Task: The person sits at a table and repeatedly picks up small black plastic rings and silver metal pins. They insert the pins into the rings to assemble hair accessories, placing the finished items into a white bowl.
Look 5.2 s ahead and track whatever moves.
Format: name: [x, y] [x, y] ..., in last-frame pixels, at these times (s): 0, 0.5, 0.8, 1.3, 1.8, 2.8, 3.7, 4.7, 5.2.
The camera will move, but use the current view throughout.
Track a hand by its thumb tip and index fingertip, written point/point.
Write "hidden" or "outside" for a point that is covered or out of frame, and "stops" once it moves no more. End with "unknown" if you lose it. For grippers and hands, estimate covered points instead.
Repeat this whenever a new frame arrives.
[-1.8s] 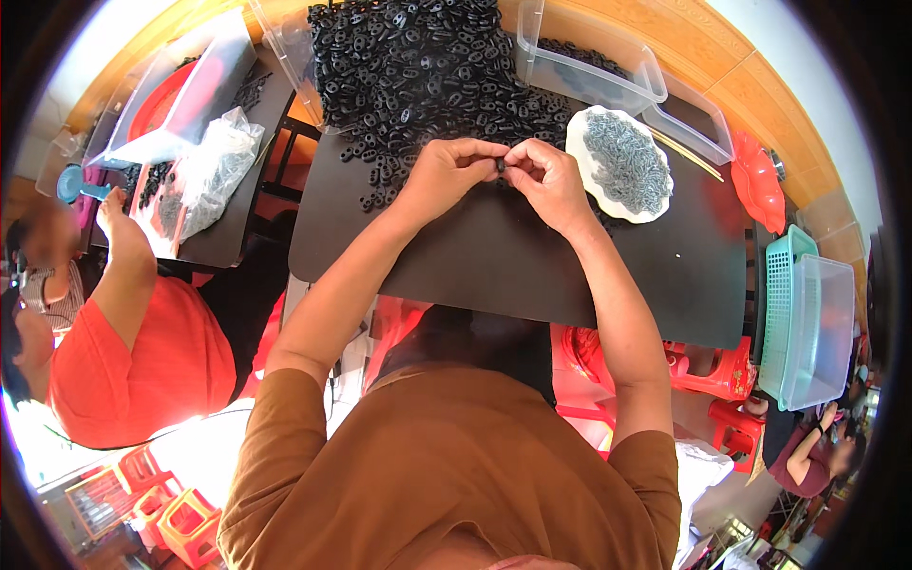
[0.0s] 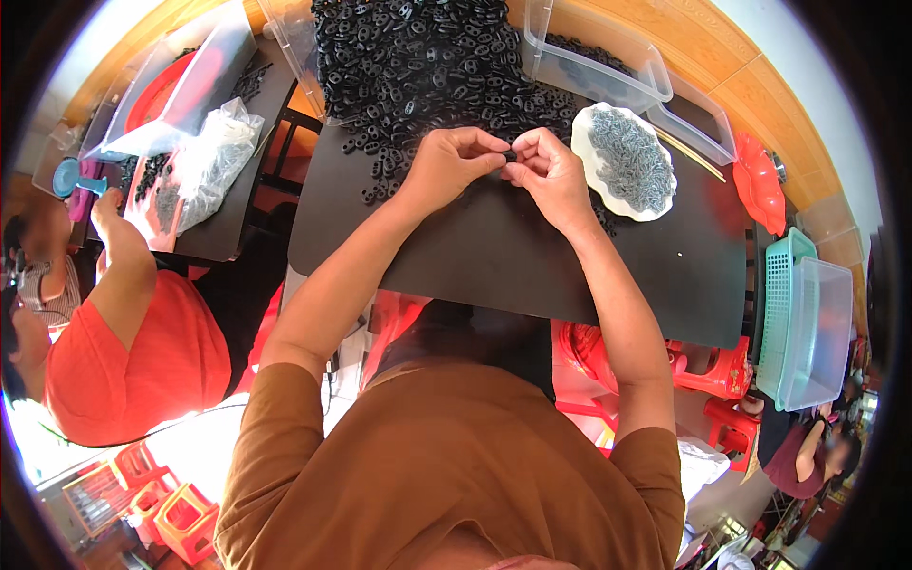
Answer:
black plastic oval ring: [509, 155] [521, 188] [519, 186] [514, 188] [510, 182] [508, 177] [513, 163] stops
left hand: [499, 160]/[502, 151] [512, 187]/[516, 182] [511, 190]/[513, 182] [508, 191]/[508, 183] [502, 184]/[501, 178] [497, 179]/[500, 172] [504, 166]/[507, 159] stops
right hand: [507, 167]/[514, 153] [521, 197]/[528, 186] [522, 194]/[530, 186] [522, 192]/[524, 184] [517, 188]/[519, 180] [512, 188]/[517, 178] [513, 175]/[521, 159] stops

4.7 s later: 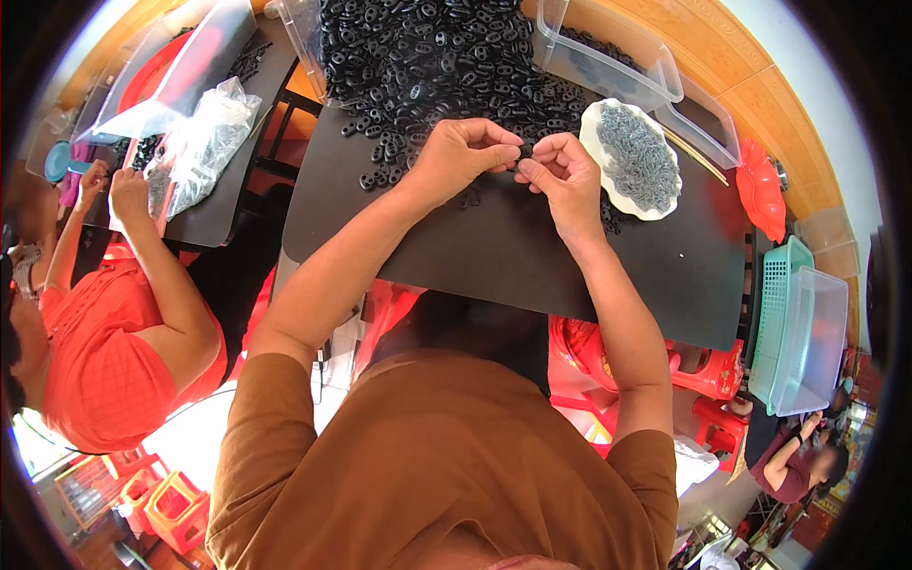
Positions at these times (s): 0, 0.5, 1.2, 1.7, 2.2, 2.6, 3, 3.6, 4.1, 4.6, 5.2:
black plastic oval ring: [526, 150] [523, 149] [522, 151] [525, 150] [518, 160] [516, 171] [515, 173] [512, 176] hidden hidden hidden
left hand: [513, 153]/[515, 144] [511, 150]/[512, 143] [513, 155]/[525, 142] [515, 154]/[525, 140] [506, 163]/[515, 154] [506, 174]/[511, 166] [506, 174]/[511, 169] [504, 178]/[507, 172] [497, 144]/[503, 137] [512, 176]/[515, 165] [508, 173]/[514, 162]
right hand: [522, 161]/[534, 154] [520, 159]/[534, 155] [520, 162]/[533, 159] [525, 160]/[536, 160] [517, 171]/[526, 169] [517, 177]/[526, 170] [518, 178]/[525, 173] [516, 179]/[523, 177] [588, 85]/[582, 74] [617, 125]/[616, 117] [606, 146]/[606, 147]

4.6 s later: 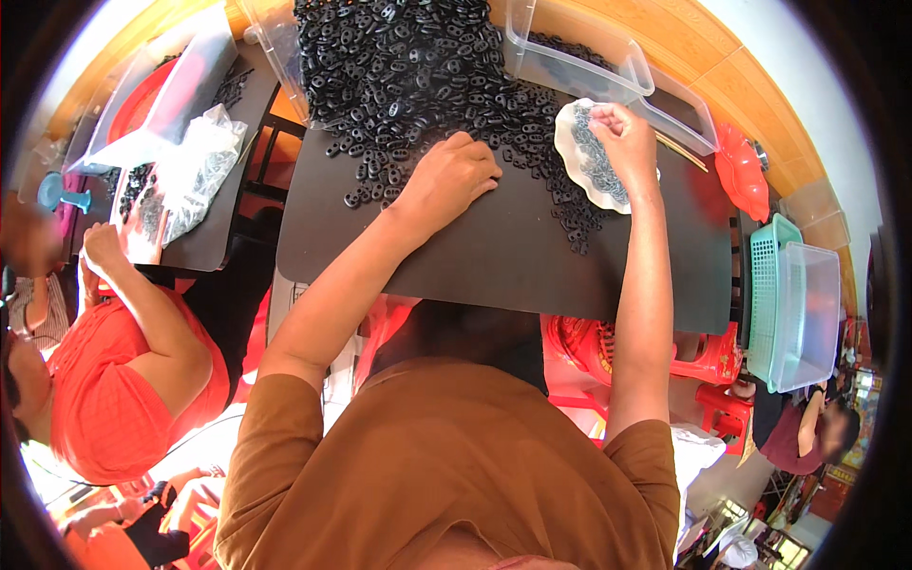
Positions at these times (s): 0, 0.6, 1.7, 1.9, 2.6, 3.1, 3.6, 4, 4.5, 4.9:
small black plastic insert: [491, 175] [493, 178] [493, 171] [497, 165] [500, 155] [502, 159] stops
left hand: [492, 184]/[494, 173] [487, 181]/[492, 169] [486, 171]/[495, 165] [489, 169]/[493, 162] [491, 162]/[492, 153] [493, 167]/[495, 151] stops
right hand: [590, 125]/[589, 116] [582, 146]/[582, 147] [599, 148]/[600, 142] [588, 158]/[591, 153] [588, 150]/[588, 146] [521, 151]/[517, 149] [506, 167]/[505, 162] stops

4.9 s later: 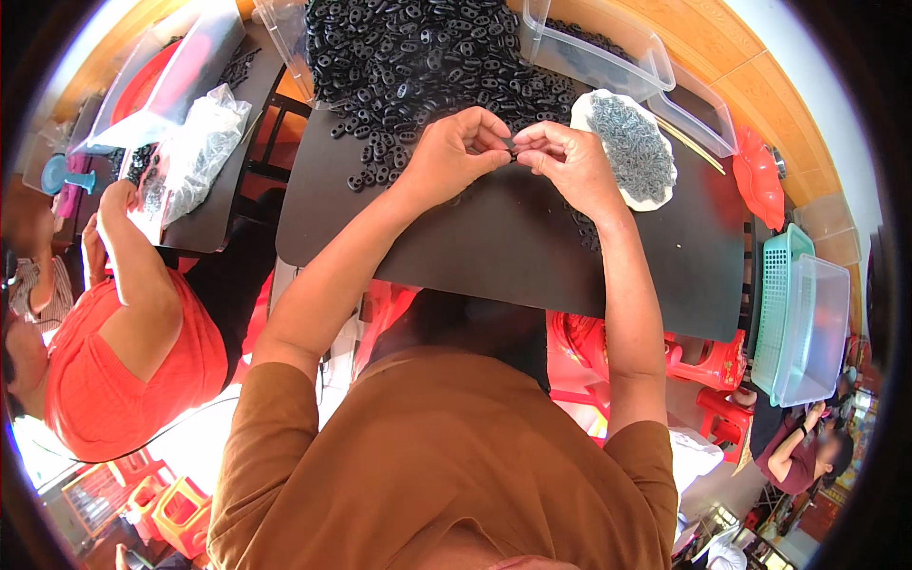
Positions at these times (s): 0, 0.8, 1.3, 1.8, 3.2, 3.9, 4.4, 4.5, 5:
small black plastic insert: [513, 152] [510, 152] [543, 132] [542, 139] [540, 139] [536, 142] [530, 144] hidden hidden
black plastic oval ring: hidden hidden hidden hidden [521, 115] [527, 131] [532, 130] [534, 140] [533, 127]
left hand: [505, 157]/[503, 138] [504, 158]/[502, 145] [473, 120]/[475, 111] [509, 135]/[513, 122] [517, 118]/[520, 108] [523, 135]/[536, 123] [525, 134]/[527, 125] [529, 141]/[531, 133] [520, 128]/[528, 118]
right hand: [522, 154]/[518, 145] [515, 155]/[521, 152] [545, 130]/[546, 129] [547, 143]/[544, 133] [538, 141]/[548, 128] [537, 143]/[542, 127] [533, 149]/[535, 142] [538, 146]/[538, 137] [535, 149]/[541, 131]

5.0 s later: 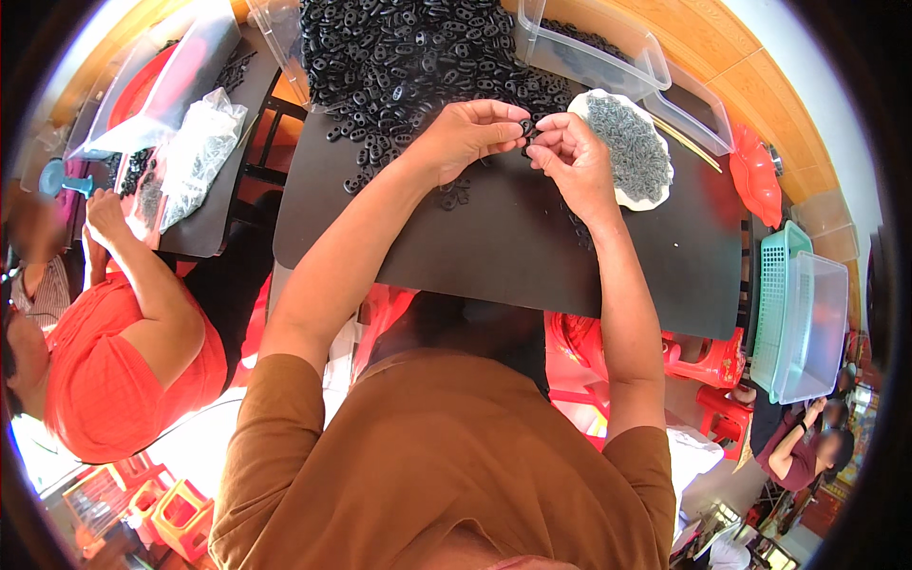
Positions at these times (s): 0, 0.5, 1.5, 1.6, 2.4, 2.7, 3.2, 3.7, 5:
black plastic oval ring: [529, 128] [530, 137] [519, 151] stops
left hand: [516, 130]/[524, 119] [520, 140]/[528, 128] [510, 152]/[513, 145] stops
right hand: [531, 150]/[537, 132] [531, 153]/[538, 132] [520, 162]/[528, 147] [520, 163]/[528, 149] [525, 165]/[533, 154] [525, 164]/[530, 150] [525, 163]/[528, 147] [521, 161]/[526, 140] [523, 159]/[529, 138]

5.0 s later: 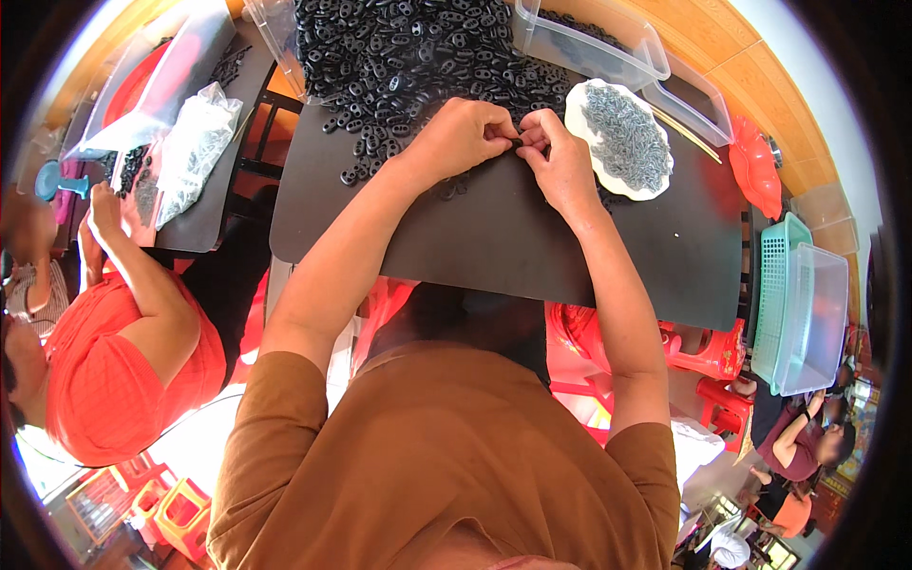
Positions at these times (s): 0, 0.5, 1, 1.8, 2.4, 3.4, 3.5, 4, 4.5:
black plastic oval ring: [517, 141] [511, 139] [510, 144] [509, 145] [609, 26] hidden hidden hidden hidden
left hand: [504, 143]/[509, 136] [499, 140]/[503, 134] [498, 143]/[503, 137] [499, 145]/[503, 138] [500, 127]/[503, 120] [516, 159]/[519, 155] [517, 160]/[520, 154] [524, 156]/[521, 149] [520, 155]/[523, 147]
right hand: [521, 148]/[527, 128] [515, 148]/[523, 139] [516, 149]/[521, 147] [515, 151]/[521, 149] [611, 36]/[609, 23] [588, 124]/[591, 117] [589, 125]/[592, 120] [604, 122]/[607, 119] [593, 120]/[594, 119]

